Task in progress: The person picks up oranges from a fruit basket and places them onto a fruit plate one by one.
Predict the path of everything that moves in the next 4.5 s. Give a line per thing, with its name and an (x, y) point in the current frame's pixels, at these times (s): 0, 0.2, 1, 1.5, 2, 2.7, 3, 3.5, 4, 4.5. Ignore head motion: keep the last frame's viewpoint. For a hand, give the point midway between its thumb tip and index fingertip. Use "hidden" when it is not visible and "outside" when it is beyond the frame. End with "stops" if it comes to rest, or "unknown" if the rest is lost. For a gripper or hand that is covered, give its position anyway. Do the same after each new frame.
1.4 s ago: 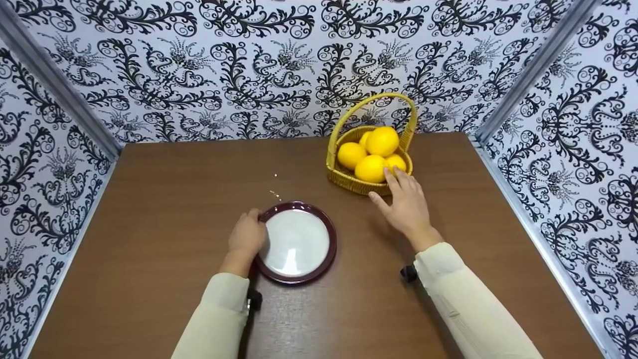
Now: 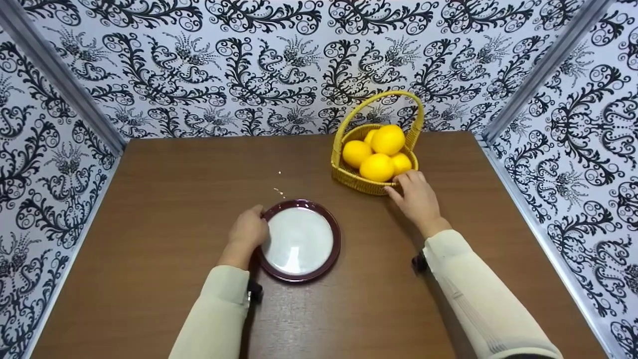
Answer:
yellow wicker basket with handle: (375, 154) (375, 154) (375, 155) (377, 156) (379, 159) (382, 166) (382, 168) (383, 170) stops
right hand: (392, 189) (392, 190) (392, 190) (394, 194) (395, 198) (398, 206) (398, 208) (400, 212) (402, 215) (402, 218)

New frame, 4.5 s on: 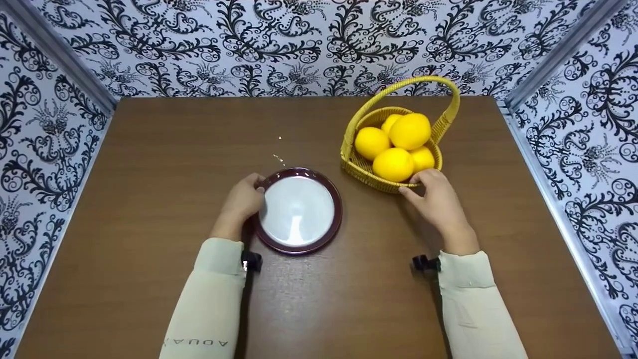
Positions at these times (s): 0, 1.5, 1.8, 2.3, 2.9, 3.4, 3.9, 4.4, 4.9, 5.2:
orange: (410, 132) (410, 132) (410, 132) (410, 132) (410, 132) (410, 132) (400, 132) stops
right hand: (410, 191) (409, 194) (408, 194) (411, 185) (416, 151) (415, 129) (413, 127) stops

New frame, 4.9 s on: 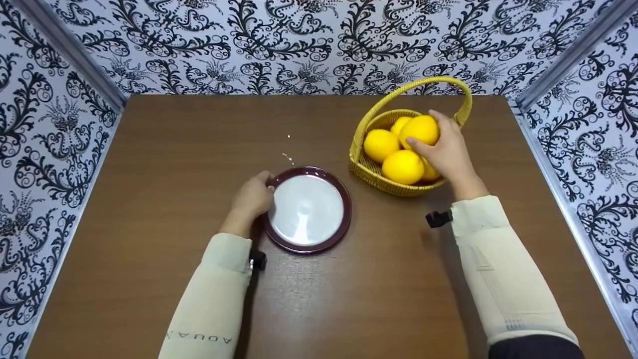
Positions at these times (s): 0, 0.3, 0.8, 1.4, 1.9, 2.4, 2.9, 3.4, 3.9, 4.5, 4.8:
orange: (419, 133) (419, 133) (420, 133) (421, 133) (419, 130) (413, 133) (402, 144) (387, 150) (362, 165) (339, 176) (326, 182)
right hand: (422, 126) (421, 126) (420, 128) (421, 127) (419, 125) (415, 129) (404, 139) (388, 149) (364, 163) (340, 175) (326, 182)

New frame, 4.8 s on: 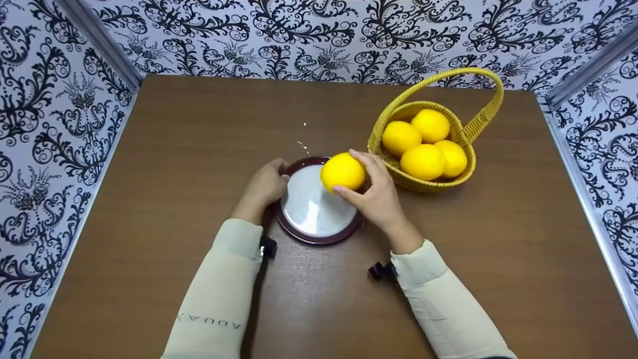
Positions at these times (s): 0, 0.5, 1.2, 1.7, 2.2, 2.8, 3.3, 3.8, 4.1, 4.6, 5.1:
orange: (343, 174) (323, 190) (313, 204) (310, 209) (308, 211) (309, 211) stops
right hand: (342, 173) (321, 190) (310, 203) (308, 207) (306, 208) (307, 208) (309, 206) (319, 198) (326, 191) (343, 178) (368, 163)

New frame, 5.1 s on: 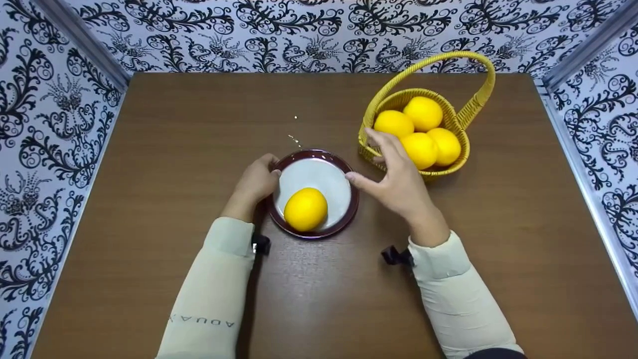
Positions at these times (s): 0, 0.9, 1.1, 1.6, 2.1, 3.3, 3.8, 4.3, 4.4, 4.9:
right hand: (357, 155) (400, 134) (411, 131) (426, 127) (427, 131) (412, 146) (413, 145) stops

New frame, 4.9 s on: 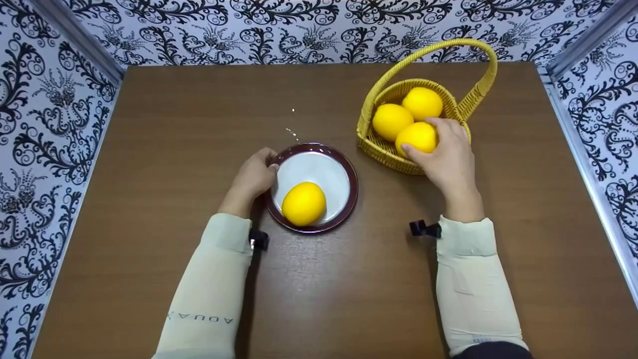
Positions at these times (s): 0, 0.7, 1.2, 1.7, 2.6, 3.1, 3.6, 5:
orange: (418, 141) (419, 139) (417, 137) (408, 139) (382, 147) (362, 157) (350, 165) (334, 168)
right hand: (417, 136) (418, 133) (416, 133) (408, 134) (379, 144) (358, 154) (346, 163) (334, 166)

